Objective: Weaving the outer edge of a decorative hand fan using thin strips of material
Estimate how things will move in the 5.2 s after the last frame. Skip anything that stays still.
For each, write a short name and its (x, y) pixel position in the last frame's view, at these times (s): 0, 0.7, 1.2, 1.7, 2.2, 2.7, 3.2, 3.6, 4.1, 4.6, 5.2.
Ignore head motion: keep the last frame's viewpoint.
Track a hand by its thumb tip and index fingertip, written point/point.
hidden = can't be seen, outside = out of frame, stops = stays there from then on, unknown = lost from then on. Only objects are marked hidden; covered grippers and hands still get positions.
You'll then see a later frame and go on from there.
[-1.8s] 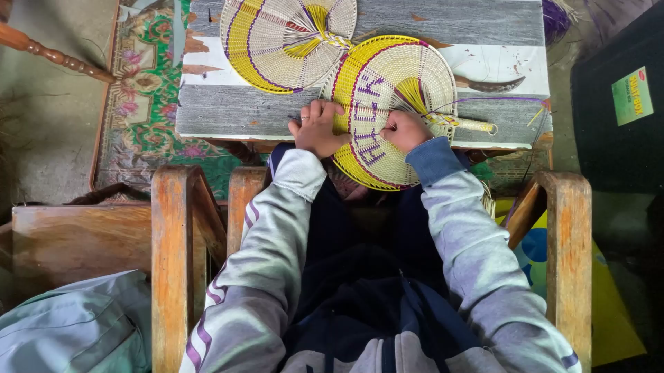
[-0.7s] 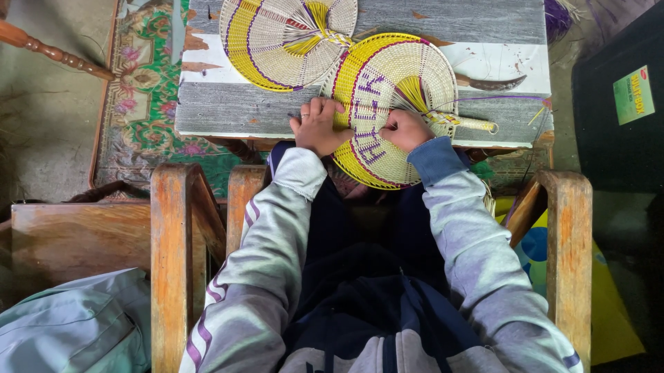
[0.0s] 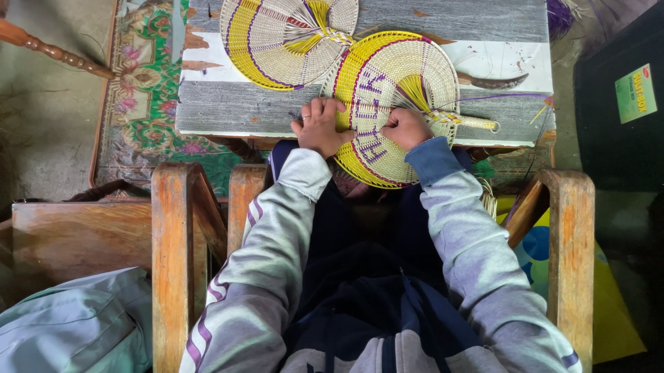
thin purple strip: (474, 97) (473, 100) (472, 99) (471, 99) (471, 98) (472, 97) (479, 105) (487, 86) (507, 106) (385, 213) (386, 223)
thin wooden stick tool: hidden hidden hidden hidden hidden hidden hidden hidden (436, 135) (399, 204) (403, 208)
left hand: (356, 135)/(340, 113) (369, 132)/(356, 118) (372, 132)/(357, 115) (372, 135)/(356, 114) (366, 129)/(351, 108) (374, 131)/(358, 115) (380, 136)/(364, 120) (371, 128)/(357, 115) (377, 122)/(375, 116) (370, 205)/(370, 203) (385, 222)/(374, 220)
right hand: (380, 130)/(387, 128) (376, 130)/(381, 130) (376, 131)/(381, 132) (377, 129)/(382, 130) (380, 127)/(383, 129) (387, 125)/(385, 127) (385, 137)/(382, 138) (390, 103)/(393, 100) (425, 132)/(428, 132) (395, 218)/(395, 215) (399, 224)/(399, 222)

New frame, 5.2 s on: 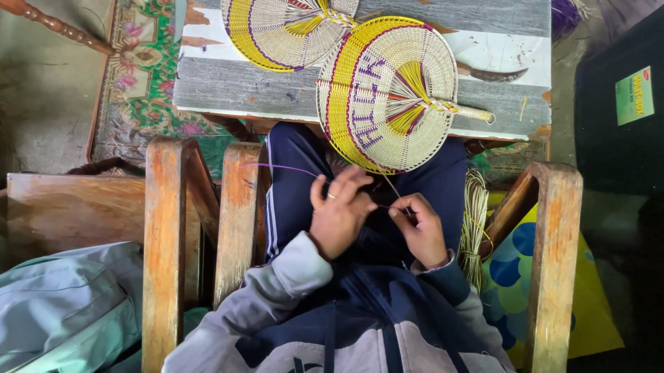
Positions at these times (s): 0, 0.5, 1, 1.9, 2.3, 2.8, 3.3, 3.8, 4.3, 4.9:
woven fan with purple lettering: (387, 94) (387, 94) (387, 94) (387, 94) (387, 94) (387, 94) (387, 94) (389, 97) (377, 124) (362, 132)
thin purple strip: (380, 206) (359, 194) (375, 212) (378, 208) (380, 207) (385, 199) (378, 206) (381, 187) (377, 176) (375, 185)
thin wooden stick tool: (397, 194) (409, 191) (379, 196) (394, 188) (390, 186) (422, 183) (393, 187) (466, 98) (434, 149) (396, 208)
left hand: (379, 204)/(367, 203) (338, 190)/(331, 186) (378, 220)/(378, 203) (368, 215)/(363, 215) (373, 212)/(370, 209) (369, 201)/(364, 206) (372, 218)/(368, 205) (359, 196)/(353, 203) (356, 189)/(351, 197) (351, 195)/(352, 193)
right hand: (393, 209)/(393, 206) (403, 207)/(404, 205) (383, 214)/(385, 212) (393, 206)/(395, 205) (388, 207)/(392, 204) (410, 198)/(413, 197) (391, 207)/(394, 207) (464, 107)/(466, 93) (425, 183)/(438, 176) (400, 216)/(392, 220)

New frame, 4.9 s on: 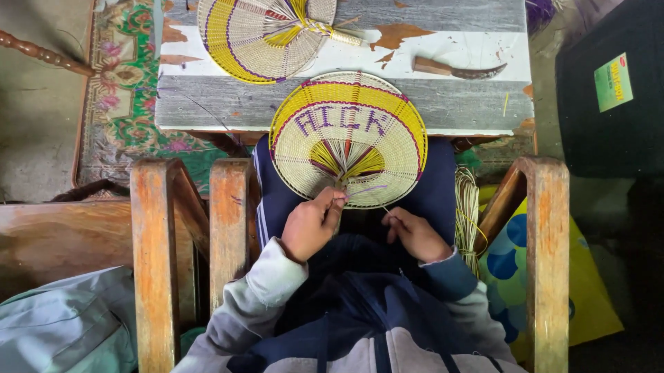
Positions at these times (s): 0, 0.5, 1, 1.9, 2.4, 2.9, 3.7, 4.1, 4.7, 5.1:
thin purple strip: (363, 191) (369, 222) (374, 233) (358, 133) (376, 116) (360, 109) (363, 100) stops
thin wooden stick tool: (387, 211) (391, 199) (377, 203) (433, 141) (427, 135) (440, 143) (466, 160) (467, 159) hidden hidden
left hand: (340, 203)/(341, 201) (355, 223)/(352, 225) (373, 233)/(367, 231) (359, 134)/(353, 136) (380, 121)/(376, 120) (363, 111)/(359, 113) (375, 103)/(368, 106) (373, 107)/(370, 104) (363, 115)/(370, 107) (362, 114)/(369, 108)
right hand: (392, 218)/(384, 223) (380, 230)/(381, 222) (373, 230)/(375, 230) (442, 163)/(430, 160) (419, 150)/(428, 133) (404, 120)/(403, 104) (389, 130)/(380, 128) (392, 132)/(378, 131) (373, 135)/(368, 126) (371, 136)/(368, 124)

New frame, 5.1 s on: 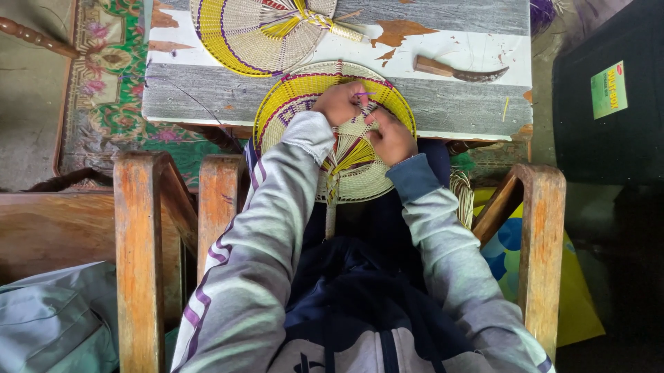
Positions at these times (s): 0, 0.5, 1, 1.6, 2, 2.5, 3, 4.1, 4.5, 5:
woven fan with purple lettering: (335, 132) (333, 132) (332, 133) (333, 133) (334, 134) (324, 133) stops
thin purple strip: (362, 94) (359, 93) (359, 92) (360, 92) (358, 94) (347, 97) (339, 109) (334, 107) stops
left hand: (360, 110)/(367, 103) (361, 110)/(368, 102) (360, 108)/(368, 101) (361, 108)/(368, 101) (359, 110)/(366, 103) (351, 110)/(357, 104) (343, 124)/(343, 114) (336, 115)/(339, 109) stops
right hand: (369, 132)/(366, 120) (375, 123)/(376, 120) (369, 119)/(371, 117) (368, 118)/(372, 118) (369, 156)/(378, 162) (336, 200)/(351, 199) (366, 159)/(362, 161) (361, 155)/(364, 148) (356, 153)/(358, 149) (356, 149)/(357, 145)

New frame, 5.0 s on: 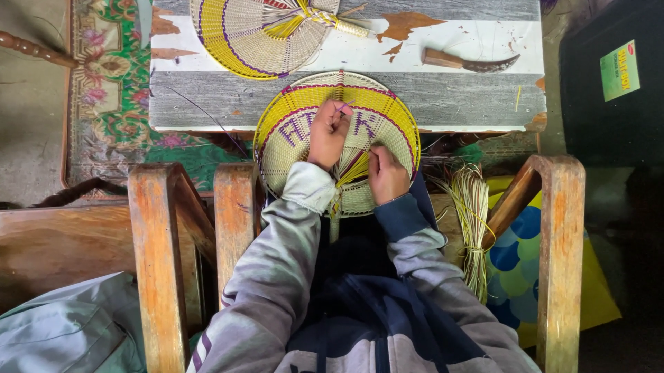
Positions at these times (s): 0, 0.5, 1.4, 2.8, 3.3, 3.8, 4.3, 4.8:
thin wooden stick tool: hidden hidden (472, 174) (448, 174) (451, 154) (452, 156) (463, 166) (474, 176)
left hand: (346, 118)/(349, 114) (348, 116)/(351, 112) (348, 118)/(351, 114) (349, 118)/(352, 114) (350, 117)/(352, 113) (349, 117)/(351, 113) (336, 102)/(342, 104) (345, 104)/(348, 111)
right hand: (369, 152)/(370, 147) (369, 152)/(372, 148) (387, 140)/(386, 140) (374, 138)/(380, 133) (371, 132)/(377, 130) (369, 133)/(377, 132) (375, 129)/(381, 123) (410, 113)/(411, 118)

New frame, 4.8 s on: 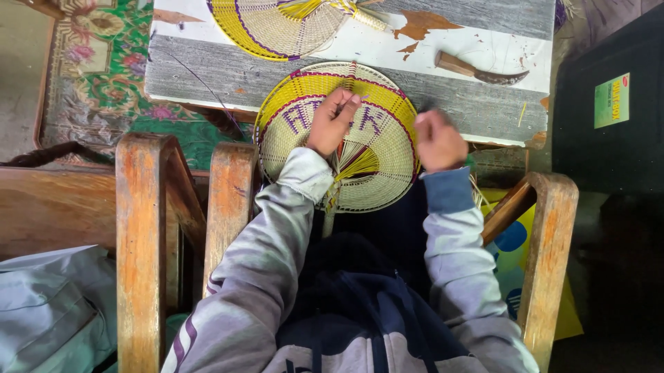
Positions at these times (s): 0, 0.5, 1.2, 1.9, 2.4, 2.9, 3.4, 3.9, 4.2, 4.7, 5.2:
thin purple strip: (362, 98) (366, 104) hidden hidden hidden hidden hidden (373, 116) (384, 121) (375, 123) (378, 121)
thin wooden stick tool: (475, 186) (461, 179) (445, 188) (446, 188) (447, 187) (451, 193) hidden hidden hidden hidden (465, 185)
left hand: (357, 98)/(359, 105) (362, 102)/(363, 103) (369, 118)/(361, 121) (371, 118)/(355, 121) (369, 118)/(354, 123) (368, 123)/(360, 120) (378, 128)/(360, 113) (372, 114)/(369, 112) (380, 121)/(378, 121) stops
right hand: (420, 117)/(420, 121) (384, 137)/(382, 134) (382, 139)/(383, 137) (381, 139)/(381, 137) (381, 139)/(381, 137) (388, 145)/(389, 142) (389, 140)/(394, 137) (371, 132)/(376, 131) (382, 137)/(389, 137) (398, 113)/(406, 117) (385, 139)/(389, 137)

